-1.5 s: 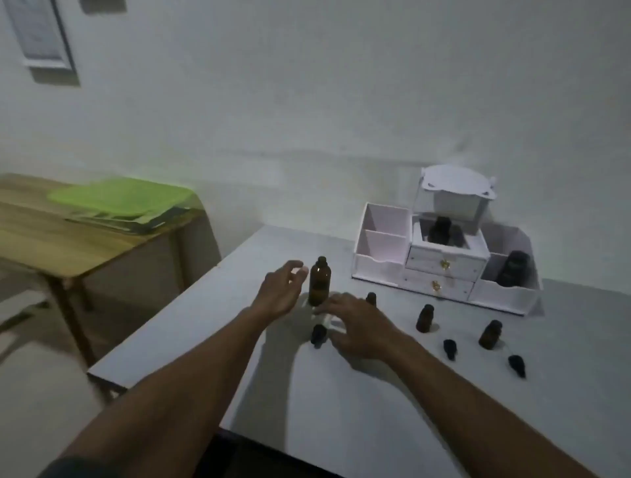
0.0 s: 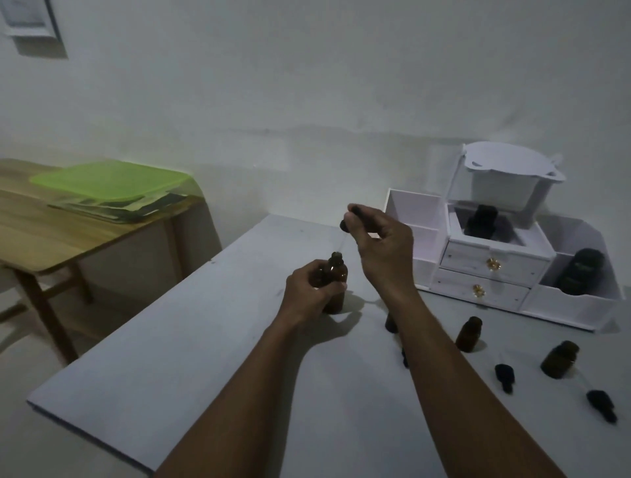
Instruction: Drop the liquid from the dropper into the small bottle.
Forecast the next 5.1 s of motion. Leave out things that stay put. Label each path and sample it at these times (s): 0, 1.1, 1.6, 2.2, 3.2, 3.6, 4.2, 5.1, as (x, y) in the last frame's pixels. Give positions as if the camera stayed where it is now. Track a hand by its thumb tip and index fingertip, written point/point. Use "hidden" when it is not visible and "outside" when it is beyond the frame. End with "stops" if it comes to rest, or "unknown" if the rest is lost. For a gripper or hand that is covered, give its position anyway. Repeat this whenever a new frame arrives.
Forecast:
large black-capped glass dropper: (349, 224) (338, 253) (361, 196) (444, 238) (428, 253) (424, 258) (425, 252) (386, 208)
left hand: (346, 280)/(338, 266) (341, 280)/(338, 267) (342, 289)/(329, 251) (405, 318)/(385, 288) (416, 323)/(410, 306) (413, 324)/(407, 306) (413, 324)/(407, 302) (340, 293)/(320, 261)
right hand: (351, 211)/(351, 203) (335, 241)/(335, 240) (361, 184)/(362, 184) (445, 224)/(446, 220) (426, 237)/(426, 233) (423, 242)/(422, 241) (421, 236)/(422, 234) (389, 193)/(391, 191)

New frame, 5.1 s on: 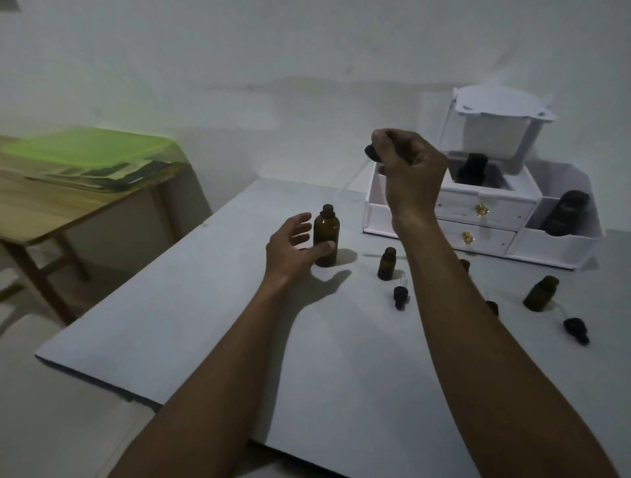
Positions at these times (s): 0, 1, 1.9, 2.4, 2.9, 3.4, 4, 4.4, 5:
large black-capped glass dropper: (375, 152) (328, 208) (331, 185) (417, 151) (425, 186) (415, 195) (414, 200) (421, 177) (368, 151)
left hand: (333, 244)/(312, 215) (336, 247)/(321, 225) (335, 247)/(318, 223) (352, 233)/(346, 225) (410, 269)/(391, 239) (404, 271)/(399, 255) (401, 270)/(397, 255) (393, 278)/(381, 249) (331, 245)/(310, 219)
right hand: (377, 136)/(380, 134) (323, 195)/(324, 193) (328, 170)/(330, 170) (418, 133)/(420, 130) (423, 168)/(422, 167) (411, 178)/(412, 177) (410, 183)/(410, 187) (421, 157)/(423, 155) (370, 135)/(373, 132)

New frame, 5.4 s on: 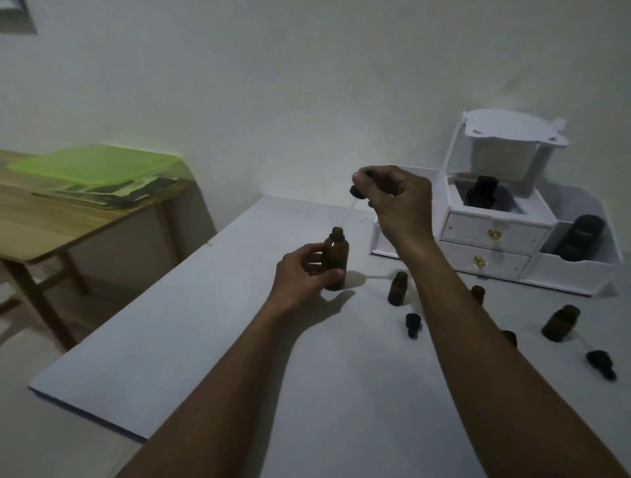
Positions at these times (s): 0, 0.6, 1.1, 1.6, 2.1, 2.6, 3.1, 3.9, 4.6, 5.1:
large black-capped glass dropper: (359, 190) (337, 229) (337, 229) (344, 207) (425, 182) (437, 216) (426, 228) (425, 180) (360, 190) (337, 229)
left hand: (345, 275)/(331, 246) (348, 278)/(333, 252) (345, 275)/(331, 251) (346, 273)/(325, 239) (396, 287)/(383, 266) (417, 299)/(396, 270) (407, 294)/(401, 276) (365, 264)/(359, 251) (347, 273)/(329, 243) (341, 268)/(327, 242)
right hand: (358, 175)/(359, 172) (331, 218)/(333, 214) (333, 216)/(335, 218) (342, 193)/(343, 193) (425, 164)/(425, 158) (434, 199)/(435, 198) (421, 212)/(422, 214) (429, 164)/(434, 160) (360, 174)/(361, 171) (332, 218)/(336, 208)

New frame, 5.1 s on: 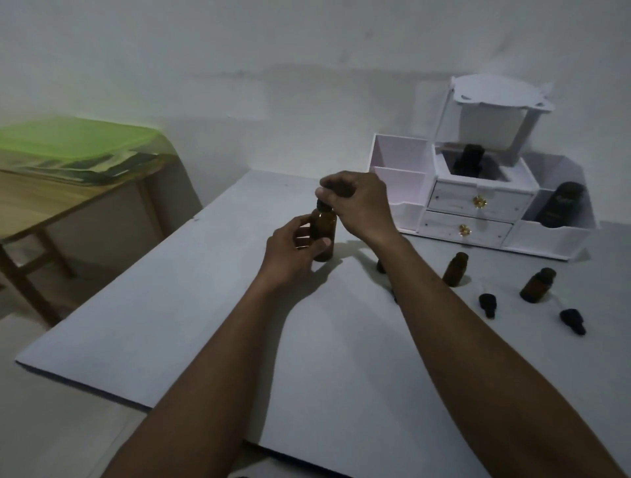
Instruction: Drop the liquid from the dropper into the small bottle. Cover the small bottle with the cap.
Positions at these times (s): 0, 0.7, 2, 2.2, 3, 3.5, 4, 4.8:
small black dropper cap: (395, 297) (395, 297) (393, 237) stops
left hand: (330, 239)/(315, 214) (363, 247)/(359, 237) (397, 267)/(397, 252) stops
right hand: (320, 189)/(323, 179) (405, 288)/(387, 271) (384, 237)/(390, 229) (383, 238)/(392, 222) (388, 243)/(393, 221) (389, 239)/(392, 227) (387, 236)/(395, 224) (392, 238)/(395, 228)

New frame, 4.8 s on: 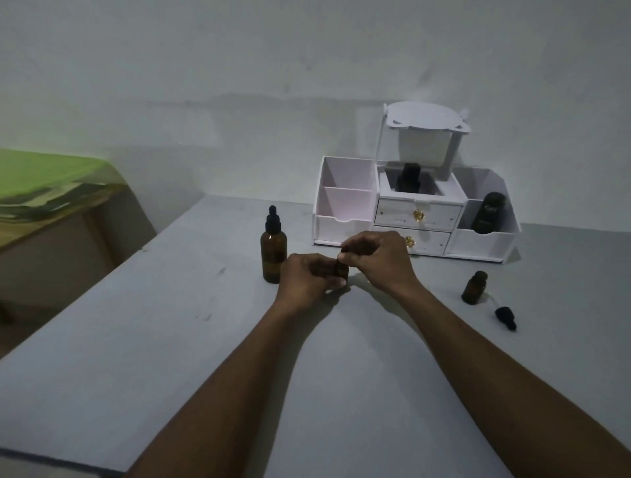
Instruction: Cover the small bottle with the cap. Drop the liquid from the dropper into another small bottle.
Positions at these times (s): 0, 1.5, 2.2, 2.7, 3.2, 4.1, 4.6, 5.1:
large black-capped glass dropper: (273, 222) (273, 222) (287, 169) (408, 188) (449, 213) (434, 220) (443, 212) (350, 195)
left hand: (349, 284)/(345, 268) (287, 260)/(272, 244) (287, 248)/(250, 222) (395, 281)/(382, 257) (424, 287)/(392, 254) (418, 280)/(410, 263) (415, 283)/(399, 261) (294, 284)/(291, 274)
right hand: (340, 254)/(342, 245) (268, 209)/(270, 207) (282, 152)/(285, 154) (407, 172)/(408, 166) (449, 194)/(449, 195) (436, 202)/(436, 203) (445, 193)/(448, 192) (354, 182)/(355, 175)

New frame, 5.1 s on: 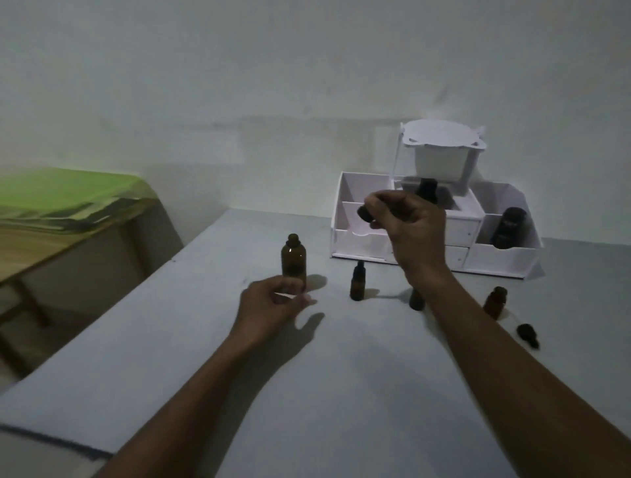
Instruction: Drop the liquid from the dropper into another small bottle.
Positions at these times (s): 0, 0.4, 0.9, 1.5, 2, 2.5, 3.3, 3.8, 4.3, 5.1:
large black-capped glass dropper: (367, 212) (327, 198) (320, 197) (297, 213) (292, 236) (293, 237) (292, 226) (380, 168) (466, 226) (450, 238)
left hand: (312, 296)/(310, 286) (282, 279)/(271, 260) (303, 273)/(288, 248) (305, 272)/(290, 253) (302, 276)/(289, 252) (301, 281)/(293, 260) (298, 278)/(289, 254) (345, 276)/(341, 261) (437, 302)/(408, 269) (433, 297)/(426, 281)
right hand: (371, 199)/(372, 193) (330, 185)/(332, 181) (321, 182)/(324, 178) (293, 202)/(294, 199) (288, 227)/(289, 223) (288, 226)/(289, 223) (288, 216)/(291, 214) (382, 152)/(381, 147) (468, 209)/(470, 205) (451, 221)/(451, 221)

